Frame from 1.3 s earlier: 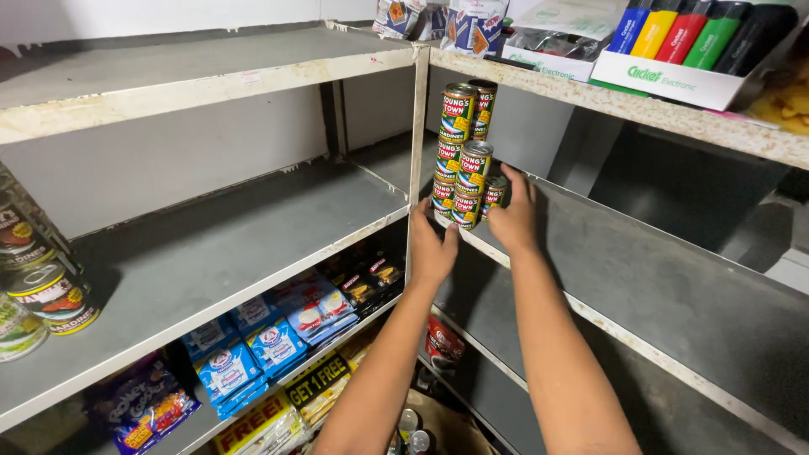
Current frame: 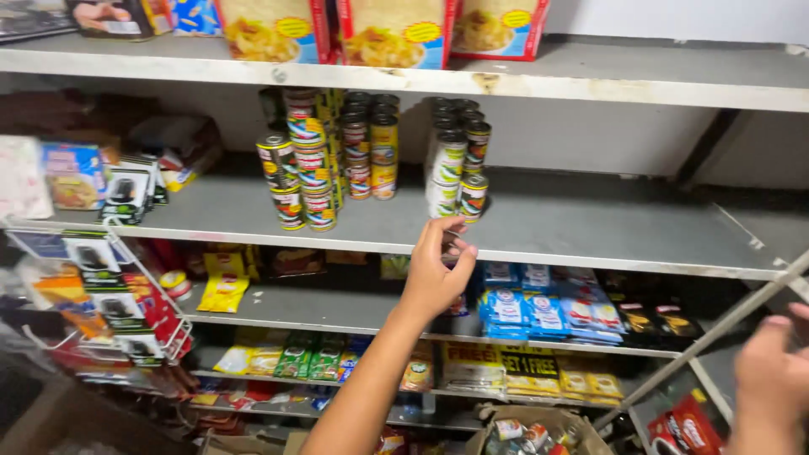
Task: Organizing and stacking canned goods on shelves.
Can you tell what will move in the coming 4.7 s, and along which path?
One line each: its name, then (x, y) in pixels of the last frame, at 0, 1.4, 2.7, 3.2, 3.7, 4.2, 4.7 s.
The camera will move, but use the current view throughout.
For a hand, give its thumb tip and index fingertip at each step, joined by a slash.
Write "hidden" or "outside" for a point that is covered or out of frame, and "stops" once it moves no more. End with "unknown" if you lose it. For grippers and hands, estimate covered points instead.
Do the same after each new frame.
Young's Town sardine can: (303, 120) (298, 110) outside outside outside outside outside
Young's Town sardine can: (312, 167) (307, 160) outside outside outside outside outside
Young's Town sardine can: (320, 209) (305, 196) outside outside outside outside outside
left hand: (476, 256)/(467, 223) (320, 129)/(287, 120) outside outside outside outside outside

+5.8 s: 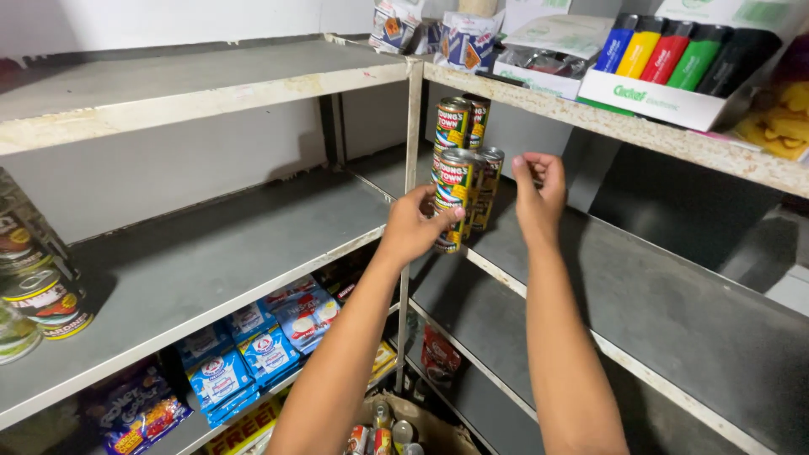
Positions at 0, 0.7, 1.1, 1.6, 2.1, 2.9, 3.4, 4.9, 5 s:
Young's Town sardine can: (456, 178) (508, 136) (506, 132) (511, 125) stops
Young's Town sardine can: (449, 227) (460, 167) (476, 137) (493, 132) stops
left hand: (464, 213)/(449, 195) (473, 157)/(438, 127) (493, 124)/(448, 101) (510, 127)/(485, 111) (511, 121)/(495, 112) (488, 167)/(452, 143) (487, 213)/(456, 190) (461, 270)/(442, 231) (439, 284)/(422, 242)
right hand: (508, 166)/(519, 161) (503, 138)/(510, 123) (500, 137)/(503, 119) (508, 141)/(513, 124) (511, 133)/(502, 131) (523, 132)/(499, 130) (520, 149)/(494, 148) (466, 206)/(501, 193) (466, 212)/(517, 195)

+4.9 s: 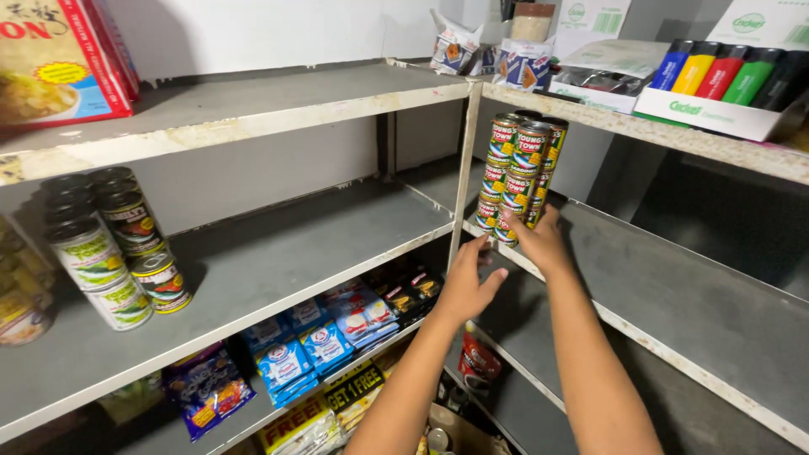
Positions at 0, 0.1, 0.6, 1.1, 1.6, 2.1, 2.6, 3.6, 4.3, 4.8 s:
stack of three Young's Town sardine cans: hidden hidden outside outside outside outside outside outside outside (274, 266)
left hand: (501, 272)/(483, 236) (482, 283)/(466, 245) (217, 347)/(196, 317) outside outside outside outside outside outside (296, 317)/(271, 290)
right hand: (505, 214)/(537, 202) (504, 220)/(553, 204) (255, 307)/(261, 295) outside outside outside outside outside outside (270, 268)/(283, 240)

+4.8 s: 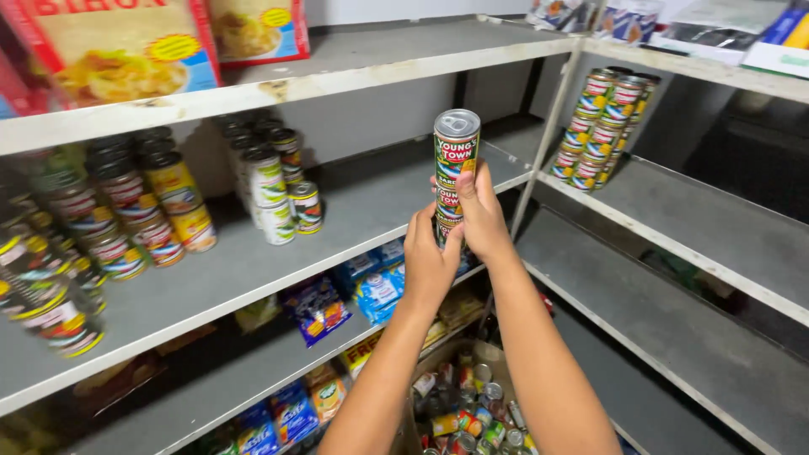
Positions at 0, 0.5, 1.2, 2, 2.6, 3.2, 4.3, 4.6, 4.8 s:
stack of three Young's Town sardine cans: (454, 179) (650, 161) (678, 148) (665, 142) (666, 142) (726, 155) stops
left hand: (459, 226)/(437, 204) (632, 209)/(614, 179) (658, 190)/(644, 159) (648, 186)/(629, 166) (647, 190)/(631, 171) (703, 202)/(685, 187) (634, 130)/(628, 105) (623, 128)/(600, 97) (618, 158)/(578, 127)
right hand: (470, 175)/(452, 160) (670, 156)/(655, 144) (696, 141)/(675, 143) (678, 138)/(661, 133) (681, 136)/(659, 132) (745, 148)/(723, 145) (595, 172)/(604, 153) (599, 170)/(613, 149) (595, 165)/(612, 151)

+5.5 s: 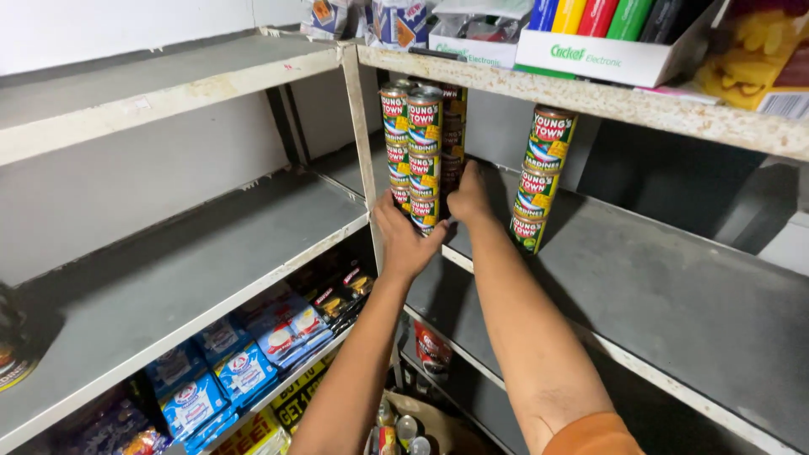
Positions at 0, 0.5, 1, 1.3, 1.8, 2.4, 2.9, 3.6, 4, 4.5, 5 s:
stack of three Young's Town sardine cans: (540, 182) (540, 182) (540, 182) (540, 182) (540, 182) (540, 182) (551, 186) (499, 158) (488, 151) (494, 157) (521, 169)
left hand: (445, 224)/(389, 191) (439, 226)/(387, 192) (435, 228)/(385, 195) (436, 228)/(387, 195) (439, 228)/(389, 195) (448, 229)/(401, 196) (447, 227)/(406, 202) (447, 226)/(414, 206) (448, 227)/(415, 207) (450, 228)/(414, 206) (516, 213)/(476, 179)
right hand: (459, 191)/(464, 163) (458, 189)/(462, 163) (456, 188)/(462, 161) (444, 185)/(460, 156) (448, 186)/(466, 155) (508, 225)/(514, 220) (527, 240)/(547, 212) (485, 209)/(500, 187) (475, 201)/(493, 181) (484, 208)/(494, 185) (509, 228)/(512, 202)

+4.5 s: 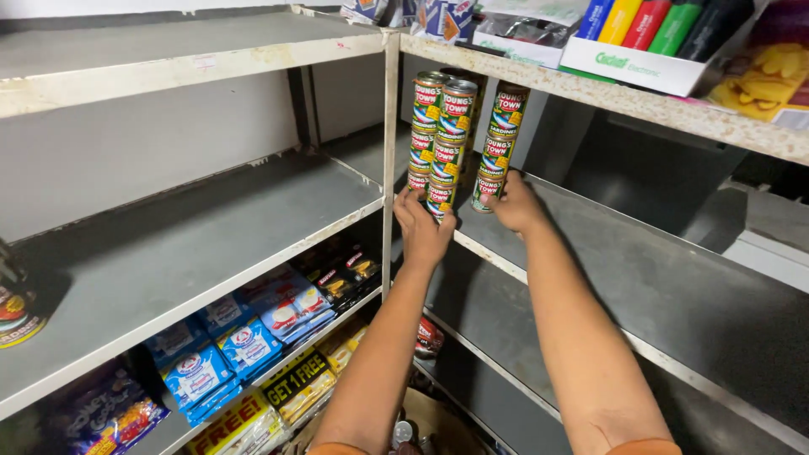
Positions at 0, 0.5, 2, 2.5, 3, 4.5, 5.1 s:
stack of three Young's Town sardine cans: (498, 149) (526, 162) (527, 171) (526, 172) (526, 170) (492, 148) (488, 142)
left hand: (451, 214)/(419, 191) (522, 200)/(489, 166) (537, 172)/(514, 149) (537, 175)/(512, 149) (535, 176)/(513, 149) (456, 226)/(422, 197) (452, 211)/(424, 191)
right hand: (482, 198)/(492, 177) (506, 217)/(510, 194) (498, 224)/(510, 186) (505, 229)/(510, 202) (504, 228)/(513, 202) (475, 191)/(490, 169) (472, 188)/(489, 169)

